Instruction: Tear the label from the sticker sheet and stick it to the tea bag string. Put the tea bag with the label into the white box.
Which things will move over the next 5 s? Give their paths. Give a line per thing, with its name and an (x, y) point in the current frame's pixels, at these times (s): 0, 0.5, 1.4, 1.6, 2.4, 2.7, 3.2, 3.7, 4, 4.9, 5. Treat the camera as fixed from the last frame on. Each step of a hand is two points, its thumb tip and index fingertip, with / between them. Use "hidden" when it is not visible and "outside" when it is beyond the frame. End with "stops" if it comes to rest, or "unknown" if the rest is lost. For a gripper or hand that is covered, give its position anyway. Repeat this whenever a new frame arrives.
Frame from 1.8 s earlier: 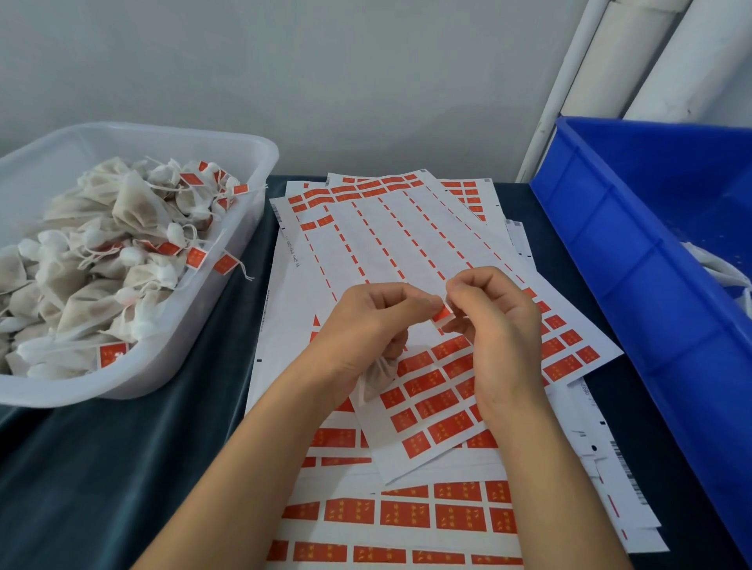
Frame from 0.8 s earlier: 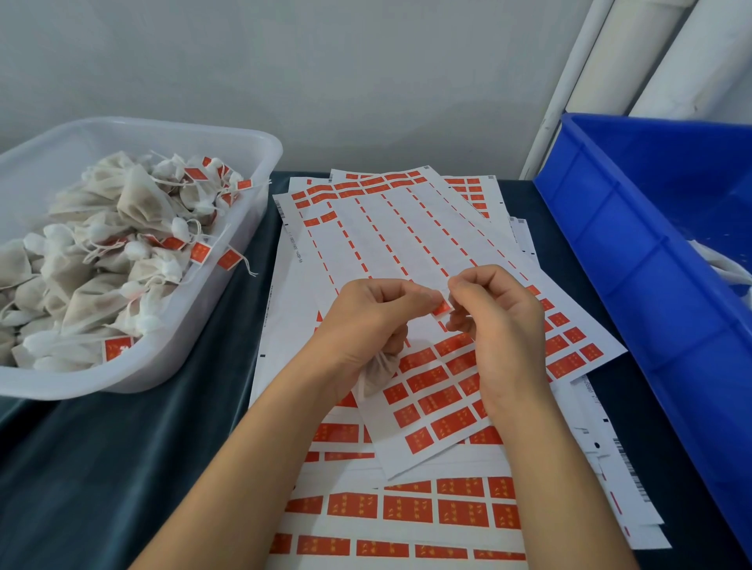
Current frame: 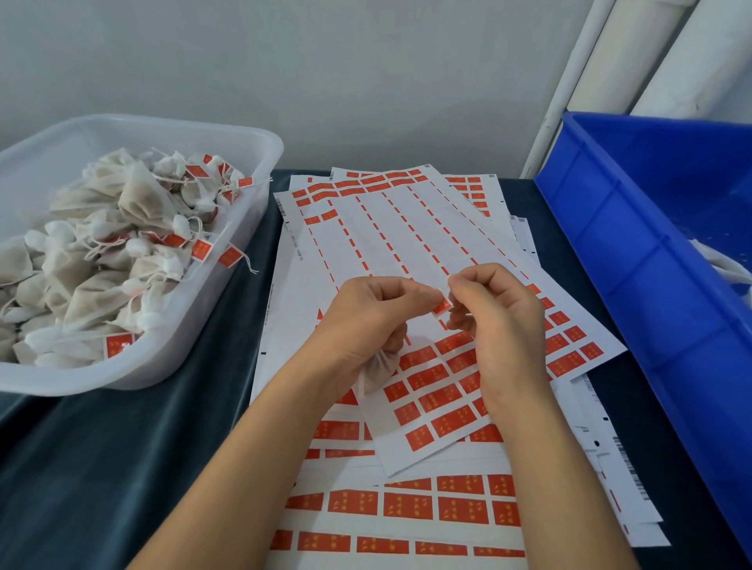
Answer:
white tea bag with string: (377, 369) (377, 366) (378, 360) (378, 360) hidden hidden hidden hidden (379, 357) (177, 169) (179, 169)
small red label: (442, 307) (435, 302) (436, 289) (437, 290) (431, 300) (434, 304) (430, 305) (422, 301) (445, 288) (215, 138) (216, 144)
left hand: (437, 293)/(442, 309) (429, 289)/(436, 304) (425, 273)/(429, 293) (426, 273)/(431, 294) (419, 284)/(427, 296) (424, 283)/(431, 295) (424, 285)/(431, 298) (417, 284)/(422, 294) (403, 296)/(407, 304) (167, 113)/(176, 122) (172, 154)/(188, 161)
right hand: (458, 277)/(451, 282) (443, 287)/(440, 279) (432, 300)/(436, 270) (449, 290)/(441, 269) (440, 282)/(431, 283) (442, 282)/(433, 287) (441, 280)/(431, 290) (438, 282)/(431, 291) (460, 269)/(454, 279) (341, 355)/(339, 330) (340, 354)/(339, 334)

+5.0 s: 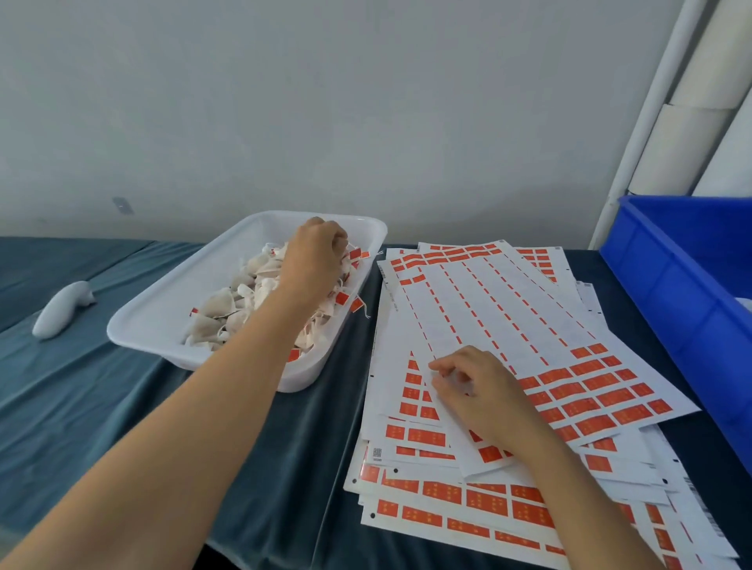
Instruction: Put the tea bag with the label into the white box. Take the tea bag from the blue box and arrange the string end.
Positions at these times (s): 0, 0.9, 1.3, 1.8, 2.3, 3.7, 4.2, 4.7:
small red label: (356, 231) (356, 253) stops
sticker sheet with red labels: (508, 335) (515, 339) (496, 357) stops
white tea bag with string: hidden hidden hidden outside outside (499, 351) (497, 352) (517, 374)
left hand: (331, 238)/(337, 241) (453, 292)/(458, 275) (502, 360)/(491, 336) (502, 371)/(495, 352) (502, 370)/(496, 351) (489, 333)/(482, 350) (523, 351)/(512, 353) (529, 365)/(529, 384)
right hand: (432, 378)/(430, 364) (438, 364)/(429, 347) (653, 284)/(646, 260) outside outside (511, 323)/(507, 325) (528, 324)/(513, 326) (596, 315)/(573, 326)

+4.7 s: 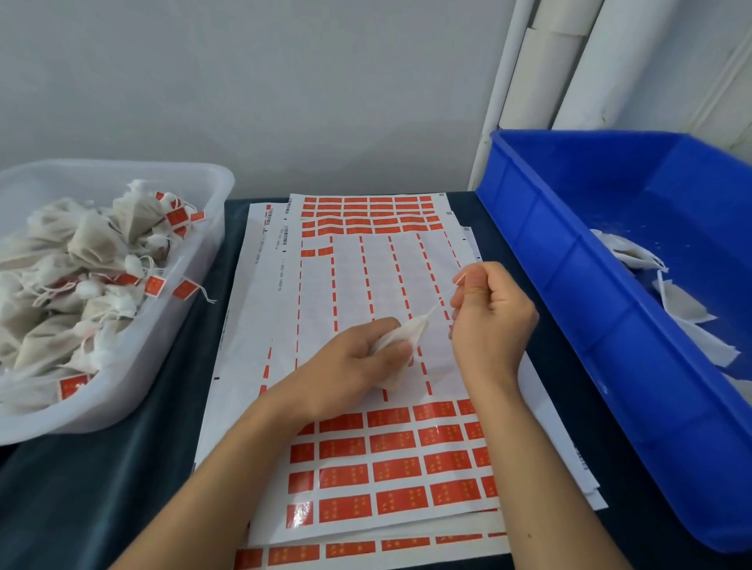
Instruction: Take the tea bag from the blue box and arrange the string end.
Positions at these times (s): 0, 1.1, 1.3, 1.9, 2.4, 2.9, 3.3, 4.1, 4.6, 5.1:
white tea bag with string: (397, 348) (380, 326) (375, 332) (381, 335) (354, 311) (370, 332) (372, 334) (369, 325) (359, 313) (354, 312)
left hand: (409, 336)/(410, 357) (391, 327)/(403, 343) (381, 321)/(398, 326) (387, 317)/(403, 344) (353, 287)/(379, 283) (386, 321)/(384, 346) (387, 327)/(390, 339) (387, 316)/(388, 318) (374, 297)/(375, 312) (368, 297)/(374, 310)
right hand: (474, 266)/(452, 283) (405, 293)/(402, 289) (400, 292)/(397, 287) (415, 287)/(412, 287) (388, 306)/(387, 306) (384, 310)/(379, 311) (387, 308)/(381, 310) (391, 303)/(384, 306) (377, 313)/(375, 310) (370, 319)/(374, 316)

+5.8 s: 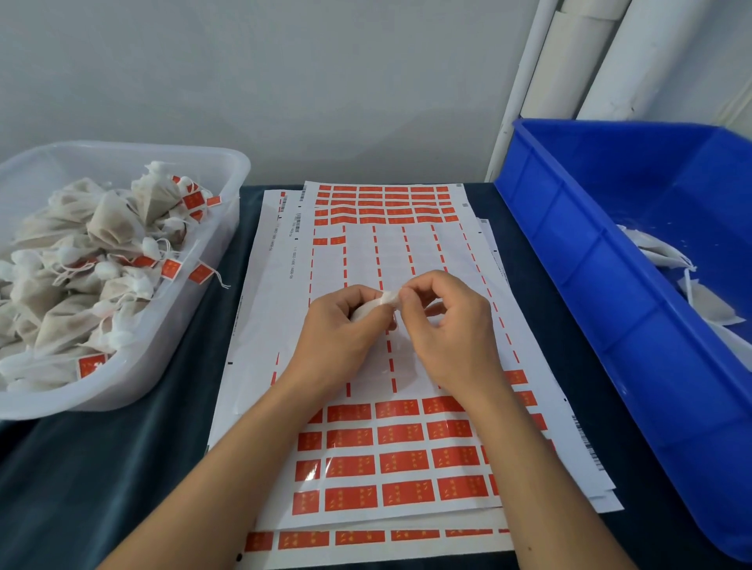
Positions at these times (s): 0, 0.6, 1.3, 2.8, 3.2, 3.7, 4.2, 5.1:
left hand: (390, 294)/(396, 314) (389, 288)/(399, 314) (383, 286)/(396, 310) (393, 289)/(410, 308) (389, 289)/(392, 280) (381, 298)/(404, 301) (391, 298)/(404, 302) (398, 297)/(412, 307)
right hand: (403, 292)/(402, 293) (393, 293)/(390, 283) (398, 299)/(397, 290) (401, 302)/(407, 298) (393, 299)/(402, 297) (411, 294)/(420, 292) (424, 277)/(419, 283) (440, 272)/(424, 282)

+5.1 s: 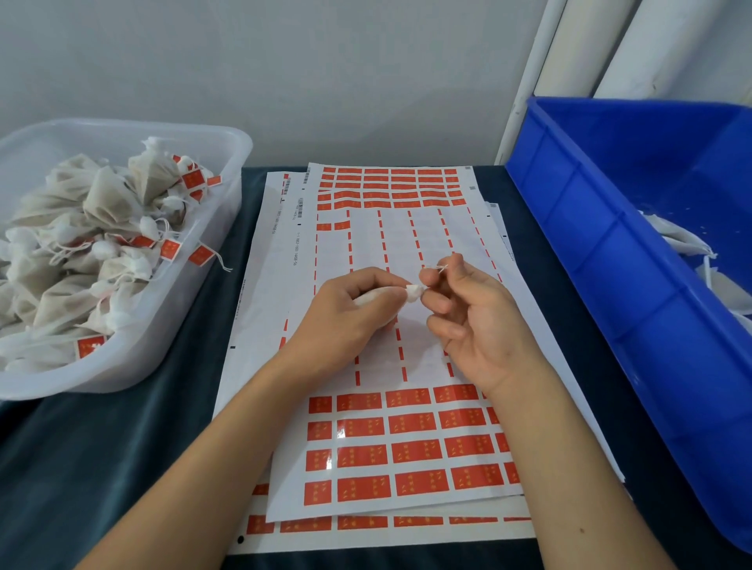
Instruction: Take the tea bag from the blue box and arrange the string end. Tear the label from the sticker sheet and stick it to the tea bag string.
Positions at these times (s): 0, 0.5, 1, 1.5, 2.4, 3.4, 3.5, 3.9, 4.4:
sticker sheet with red labels: (396, 306) (396, 306) (396, 306) (396, 306) (367, 289) stops
white tea bag with string: (388, 297) (394, 306) (382, 323) (374, 331) (345, 289) (339, 290) (339, 290) hidden hidden
small red label: (522, 365) (522, 365) (522, 365) (522, 365) (522, 365) (522, 365) (522, 365) (448, 313) (445, 317)
left hand: (404, 282)/(418, 291) (404, 291)/(425, 298) (406, 291)/(416, 308) (393, 283)/(405, 299) (363, 267)/(368, 279) (356, 265)/(357, 276) stops
right hand: (447, 256)/(430, 266) (459, 256)/(442, 264) (442, 260)/(415, 271) (430, 269)/(422, 264) (408, 296)/(442, 270) (415, 306)/(445, 303) (417, 305)/(445, 303) stops

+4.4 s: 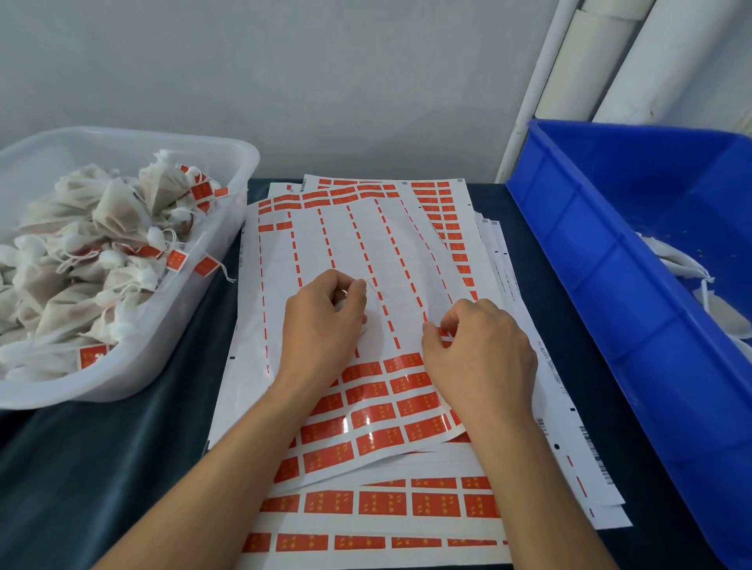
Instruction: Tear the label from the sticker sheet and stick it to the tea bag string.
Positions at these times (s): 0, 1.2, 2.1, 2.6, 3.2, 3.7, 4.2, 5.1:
small red label: (447, 334) (459, 325) (455, 328) (477, 307) (425, 281) (456, 274) (413, 289) (410, 292)
left hand: (359, 279)/(360, 290) (358, 278)/(361, 289) (359, 278)/(361, 288) (364, 276)/(365, 284) (380, 283)/(387, 289) (389, 283)/(395, 290) (391, 283)/(403, 292) (391, 280)/(407, 295)
right hand: (423, 319)/(445, 318) (435, 317)/(449, 329) (436, 321)/(447, 324) (487, 291)/(496, 295) (420, 290)/(428, 281) (459, 268)/(455, 267) (417, 283)/(410, 283) (414, 288)/(410, 288)

